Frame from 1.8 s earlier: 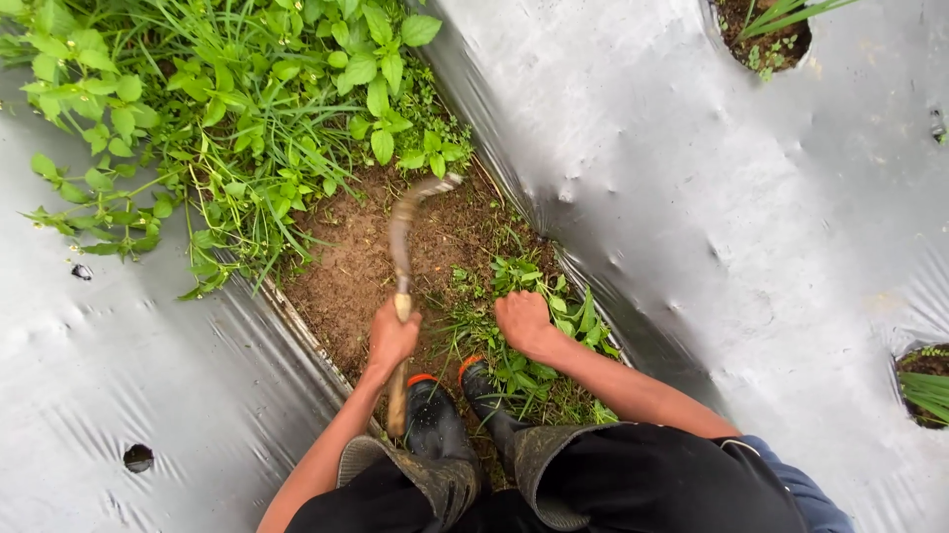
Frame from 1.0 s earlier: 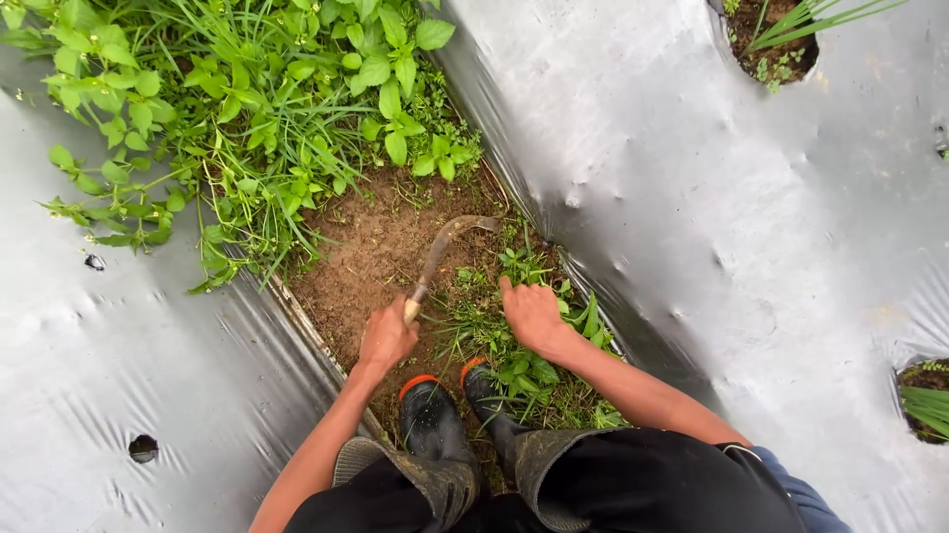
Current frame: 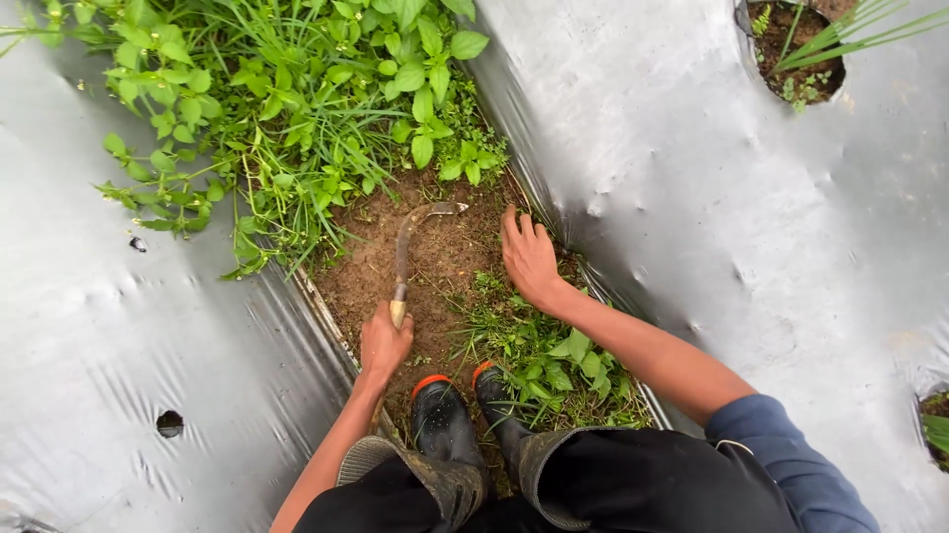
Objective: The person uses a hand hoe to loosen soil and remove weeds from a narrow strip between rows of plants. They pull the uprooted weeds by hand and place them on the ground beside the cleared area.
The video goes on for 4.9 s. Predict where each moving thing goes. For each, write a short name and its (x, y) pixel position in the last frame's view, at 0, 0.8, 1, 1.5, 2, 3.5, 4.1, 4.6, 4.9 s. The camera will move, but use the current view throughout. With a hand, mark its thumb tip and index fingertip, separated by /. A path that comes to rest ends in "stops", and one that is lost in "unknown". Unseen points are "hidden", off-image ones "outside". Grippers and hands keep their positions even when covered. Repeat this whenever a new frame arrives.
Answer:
curved sickle hoe with wooden handle: (400, 290) (408, 283) (443, 297) (431, 297) (396, 279) (393, 296) (348, 318) (290, 346) (177, 350)
left hand: (415, 322)/(404, 320) (424, 311)/(415, 319) (440, 320)/(436, 326) (431, 338)/(421, 329) (413, 298)/(399, 313) (410, 312)/(397, 325) (364, 333)/(362, 345) (314, 362)/(313, 364) (209, 365)/(214, 369)
right hand: (515, 235)/(508, 216) (529, 308)/(544, 312) (491, 348)/(484, 300) (518, 337)/(528, 330) (517, 330)/(525, 329) (521, 323)/(525, 331) (513, 310)/(460, 266) (525, 303)/(535, 287) (421, 263)/(439, 249)

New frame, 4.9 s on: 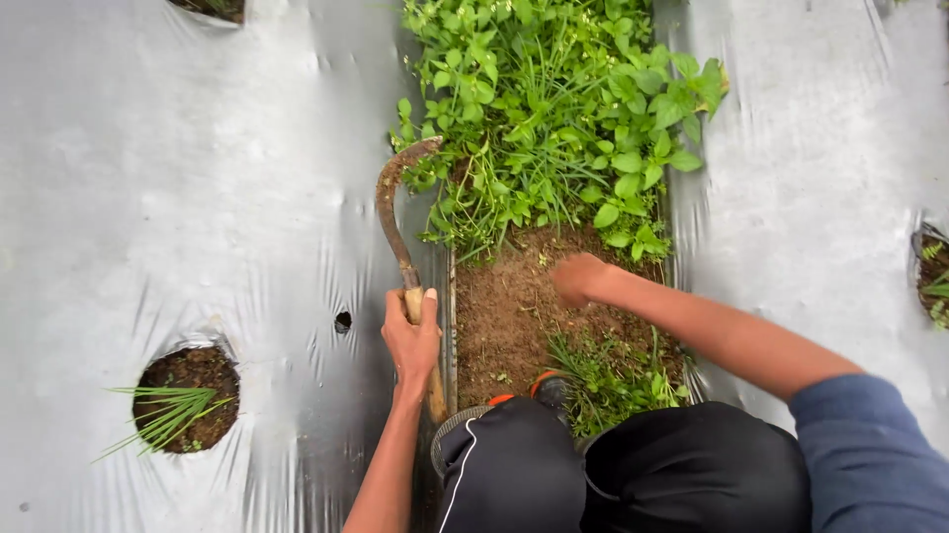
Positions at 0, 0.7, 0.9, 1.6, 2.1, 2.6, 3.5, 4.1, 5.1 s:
curved sickle hoe with wooden handle: (409, 275) (406, 180) (431, 184) (470, 236) (477, 297) (442, 276) (467, 274) (477, 290) (463, 290)
bunch of leafy weeds: hidden (495, 203) (495, 203) (514, 197) (528, 215) (610, 311) stops
left hand: (426, 298)/(422, 303) (422, 207)/(401, 213) (440, 211)/(416, 215) (479, 246)/(460, 252) (498, 304)/(497, 320) (463, 283)/(463, 298) (480, 287)/(484, 297) (487, 300)/(489, 313) (483, 299)/(477, 310)
right hand: (560, 303)/(581, 299) (452, 191)/(472, 182) (488, 172)/(489, 152) (524, 183)/(529, 178) (557, 224)/(545, 200) (514, 259)/(521, 248) (513, 201)/(517, 203) (522, 210)/(516, 200) (547, 249)/(550, 237)

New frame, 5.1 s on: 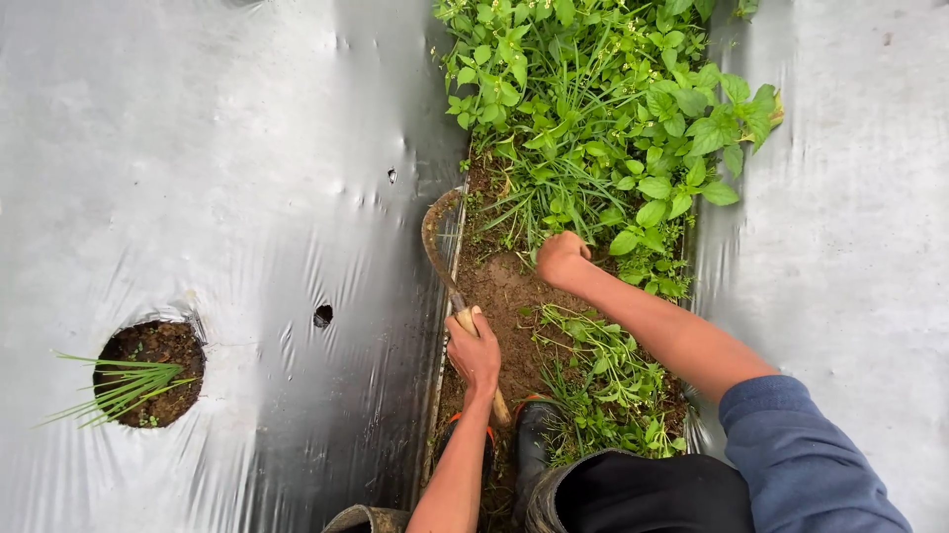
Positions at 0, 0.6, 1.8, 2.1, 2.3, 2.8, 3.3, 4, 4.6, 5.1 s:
curved sickle hoe with wooden handle: (457, 301) (462, 301) (481, 261) (495, 271) (490, 276) (493, 283) (487, 285) (497, 298) (489, 298) (489, 307)
left hand: (476, 313)/(469, 323) (480, 318)/(477, 323) (492, 274)/(489, 287) (511, 286)/(506, 299) (503, 290)/(498, 304) (504, 298)/(500, 309) (503, 299)/(493, 313) (508, 311)/(503, 321) (507, 314)/(500, 324) (503, 321)/(495, 331)
right hand: (558, 267)/(564, 255) (503, 220)/(501, 219) (548, 290)/(560, 255) stops

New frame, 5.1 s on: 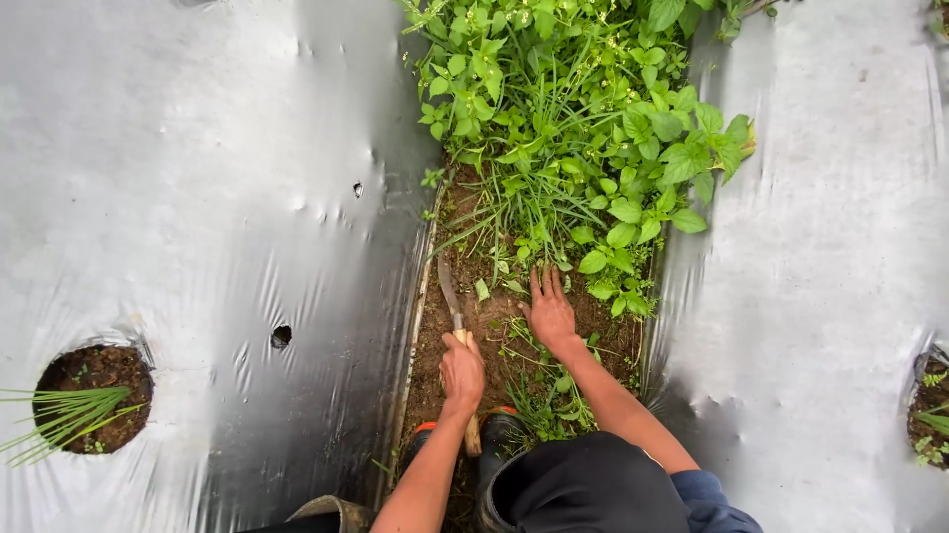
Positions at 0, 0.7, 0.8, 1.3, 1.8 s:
curved sickle hoe with wooden handle: (458, 321) (455, 308) (456, 296) (469, 296) (482, 321)
left hand: (472, 336)/(463, 345) (468, 323)/(463, 329) (470, 311)/(463, 319) (482, 312)/(478, 320) (487, 339)/(485, 343)

